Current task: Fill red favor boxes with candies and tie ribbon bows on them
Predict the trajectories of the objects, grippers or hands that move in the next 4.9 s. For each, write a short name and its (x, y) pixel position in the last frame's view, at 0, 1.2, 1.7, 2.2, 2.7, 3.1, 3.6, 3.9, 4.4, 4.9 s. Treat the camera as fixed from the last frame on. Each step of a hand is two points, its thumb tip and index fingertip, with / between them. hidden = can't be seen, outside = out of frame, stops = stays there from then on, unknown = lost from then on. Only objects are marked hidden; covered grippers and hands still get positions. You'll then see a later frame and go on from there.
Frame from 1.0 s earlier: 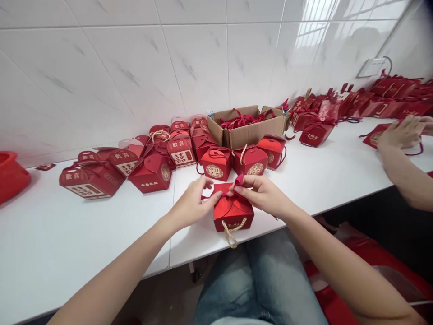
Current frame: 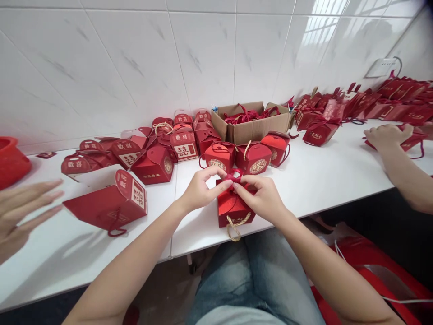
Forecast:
red satin ribbon: (234, 179) (230, 184) (232, 182) (234, 187) (234, 186) (235, 189) (237, 191) (234, 190) (235, 197) (238, 195)
left hand: (229, 179)/(225, 179) (227, 187)/(227, 186) (233, 190)/(232, 188) (227, 185)/(233, 185) (226, 185)/(231, 185) (225, 185)/(230, 187) (214, 186)/(217, 191) (221, 187)/(225, 188) (226, 187)/(226, 191) (226, 196)/(234, 191)
right hand: (234, 185)/(234, 189) (236, 189)/(233, 193) (233, 184)/(230, 190) (239, 182)/(235, 183) (243, 181)/(238, 182) (249, 183)/(246, 186) (264, 190)/(260, 194) (243, 195)/(234, 182) (243, 207)/(235, 212) (250, 202)/(243, 187)

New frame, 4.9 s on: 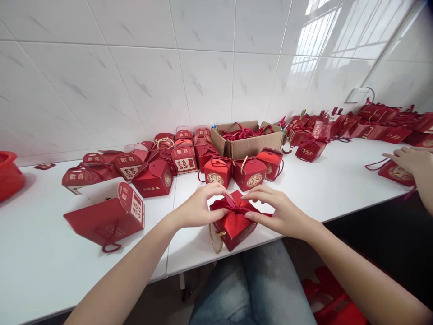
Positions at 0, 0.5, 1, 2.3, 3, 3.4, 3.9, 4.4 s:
left hand: (225, 209)/(233, 204) (236, 208)/(236, 209) (239, 205)/(241, 208) (245, 201)/(243, 203) (247, 207)/(246, 207) (233, 207)/(228, 210) (220, 217)/(233, 219) (214, 220)/(235, 216)
right hand: (247, 214)/(241, 200) (240, 207)/(234, 207) (241, 220)/(234, 218) (242, 232)/(233, 230) (264, 223)/(254, 213) (246, 211)/(236, 204) (244, 216)/(232, 215) (248, 212)/(237, 212)

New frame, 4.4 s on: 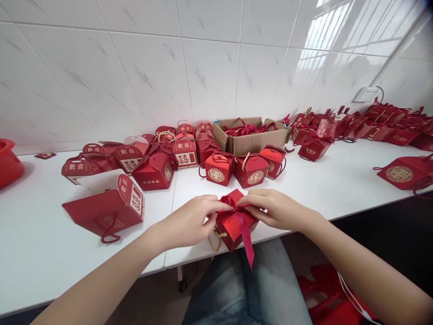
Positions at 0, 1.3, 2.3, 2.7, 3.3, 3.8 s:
red satin ribbon: (236, 210) (237, 207) (232, 208) (230, 208) stops
left hand: (214, 216)/(235, 212) (229, 193)/(230, 198) (219, 199)/(224, 200) (217, 199)/(219, 200) (215, 197)/(216, 197) (214, 198)/(214, 196)
right hand: (249, 209)/(237, 209) (253, 211)/(239, 204) (249, 223)/(230, 213) (251, 222)/(231, 211) (246, 216)/(231, 210) (246, 218)/(231, 209)

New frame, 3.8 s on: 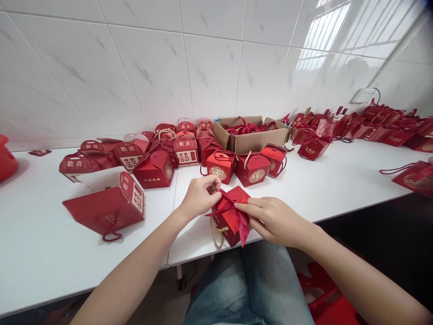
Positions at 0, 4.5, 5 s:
red favor box with gold rope handles: (231, 218) hidden (312, 154)
red double-happiness favor box with rounded flaps: (108, 206) (231, 178) (227, 187)
right hand: (250, 215)/(234, 207) (246, 177)/(242, 170) (227, 204)/(225, 207)

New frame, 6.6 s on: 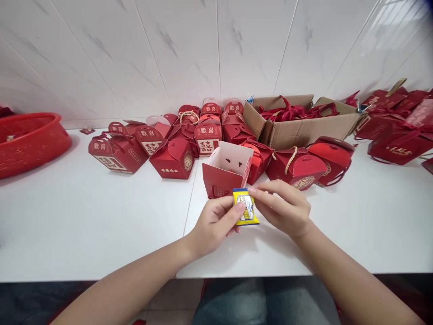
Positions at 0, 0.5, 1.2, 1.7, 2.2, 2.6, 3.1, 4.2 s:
yellow candy packet: (246, 207) (249, 206) (253, 199) (250, 200) (286, 210) (406, 185) outside hidden
left hand: (249, 205)/(250, 217) (244, 202)/(243, 220) (246, 206)/(241, 220) (245, 206)/(236, 218) (260, 228)/(257, 223) (257, 239)/(266, 230) (257, 238)/(268, 223) (256, 241)/(273, 220)
right hand: (258, 198)/(248, 193) (253, 198)/(261, 221) (263, 204)/(251, 224) (255, 203)/(250, 222) (273, 213)/(275, 214) (398, 183)/(404, 191) (409, 195)/(429, 198) (248, 233)/(249, 205)

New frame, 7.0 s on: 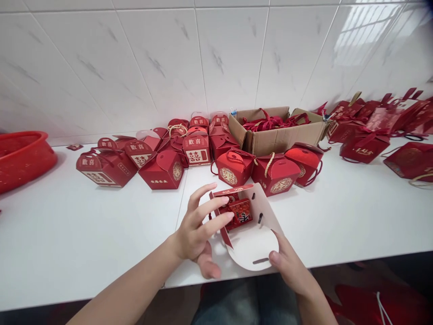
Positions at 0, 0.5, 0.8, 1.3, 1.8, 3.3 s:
red double-happiness favor box with rounded flaps: (245, 224) (240, 233) (238, 225) (230, 213) (232, 214) (233, 218)
left hand: (226, 281)/(234, 222) (216, 251)/(226, 231) (224, 226)/(227, 199) (224, 212)/(220, 177) (232, 219)/(232, 186) (221, 211)/(238, 199)
right hand: (269, 251)/(259, 209) (264, 272)/(254, 210) (262, 265)/(253, 211) (243, 244)/(250, 202) (238, 247)/(243, 212) (253, 237)/(258, 215)

